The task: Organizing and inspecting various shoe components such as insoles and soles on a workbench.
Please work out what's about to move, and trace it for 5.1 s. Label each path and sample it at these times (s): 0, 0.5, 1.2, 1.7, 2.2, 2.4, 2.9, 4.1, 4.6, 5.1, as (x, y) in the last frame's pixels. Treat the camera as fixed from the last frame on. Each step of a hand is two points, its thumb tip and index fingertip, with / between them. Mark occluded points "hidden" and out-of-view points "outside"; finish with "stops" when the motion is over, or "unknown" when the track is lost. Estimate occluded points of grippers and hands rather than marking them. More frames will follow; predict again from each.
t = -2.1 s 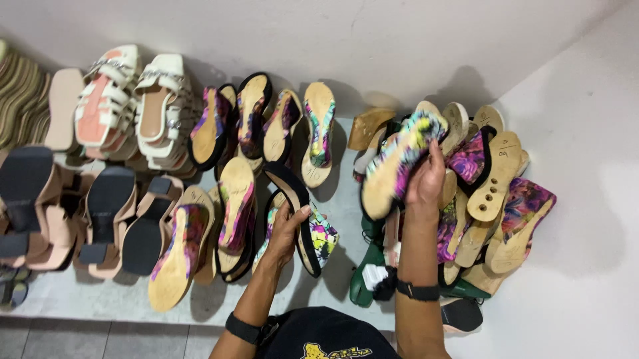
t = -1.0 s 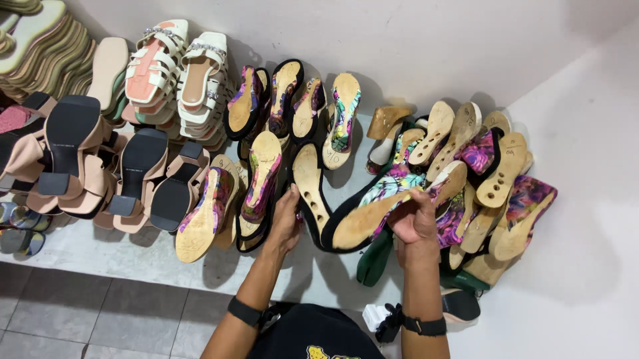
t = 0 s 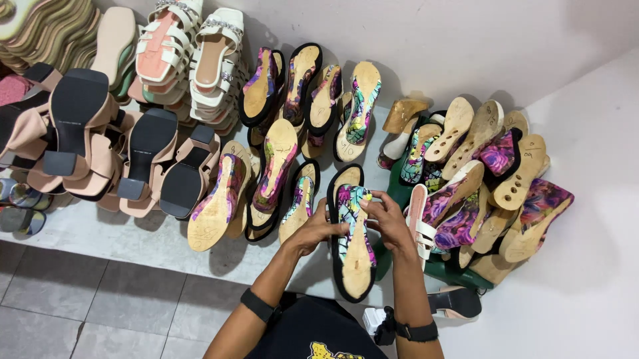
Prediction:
turquoise patterned wedge sole with black edge: (354, 239) (342, 229) (338, 227) (315, 212) (314, 208) (315, 208) (311, 207) (316, 205) (308, 211) (308, 211)
turquoise patterned wedge sole with black edge and holes: (342, 184) (338, 173) (343, 172) hidden hidden hidden hidden (331, 198) stops
white strappy sandal with pink insole: (419, 224) (419, 224) (419, 224) (419, 224) (419, 224) (419, 224) (419, 224) (419, 224) (439, 219) (444, 235)
left hand: (348, 227)/(336, 200) (340, 214)/(326, 198) (338, 216)/(317, 195) (313, 223)/(298, 205) (316, 230)/(300, 207) (317, 230)/(300, 206) (323, 227)/(312, 210) (334, 242)/(312, 236) (420, 253)/(397, 247) (433, 175)/(415, 172)
right hand: (363, 204)/(365, 196) (355, 201)/(352, 201) (347, 211)/(351, 201) (319, 199)/(331, 181) (316, 194)/(330, 183) (316, 194)/(329, 183) (319, 198)/(334, 187) (370, 217)/(385, 205) (420, 240)/(435, 221) (449, 233)/(453, 217)

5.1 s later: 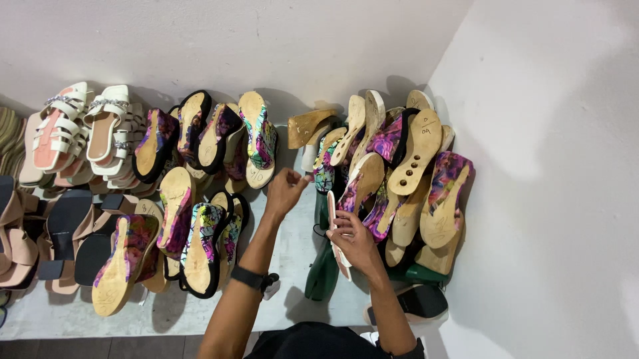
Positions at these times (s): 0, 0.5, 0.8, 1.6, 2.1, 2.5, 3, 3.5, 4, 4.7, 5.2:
white strappy sandal with pink insole: (337, 234) (340, 237) (340, 235) (320, 249) stops
plain wooden wedge sole: (308, 127) (308, 127) (318, 127) (266, 185) (251, 216) (237, 207) (228, 208) (244, 206) (265, 210) (275, 224) (280, 235)
white wedge sole: (312, 152) (312, 152) (312, 152) (312, 152) (312, 152) (312, 152) (300, 137) (312, 167) (313, 192) (311, 237) (298, 248)
left hand: (309, 178)/(298, 179) (304, 140)/(281, 118) (310, 137)/(298, 116) (268, 206)/(259, 190) (245, 236)/(231, 215) (225, 229)/(215, 205) (218, 231)/(204, 200) (239, 231)/(227, 200) (266, 236)/(246, 208) (273, 257)/(257, 218) (274, 277)/(263, 222)
right hand: (330, 232)/(338, 213) (330, 220)/(334, 204) (331, 214)/(335, 201) (302, 214)/(310, 201) (280, 178)/(291, 160) (293, 161)/(299, 143) (283, 156)/(294, 140) (312, 176)/(319, 164) (318, 213)/(324, 194) (301, 225)/(309, 203) (284, 224)/(300, 215)

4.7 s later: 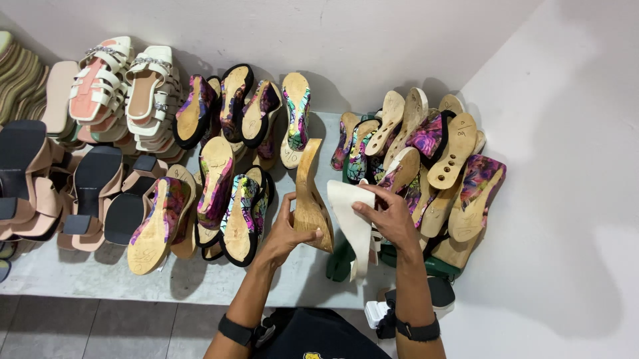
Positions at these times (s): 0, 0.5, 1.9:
plain wooden wedge sole: (310, 204) (314, 216) (311, 168)
white wedge sole: (352, 219) (339, 229) (325, 216)
left hand: (320, 233)/(302, 195) (319, 252)/(306, 200) (322, 203)/(307, 192)
right hand: (354, 206)/(359, 186) (337, 202)/(349, 196) (335, 231)/(325, 205)

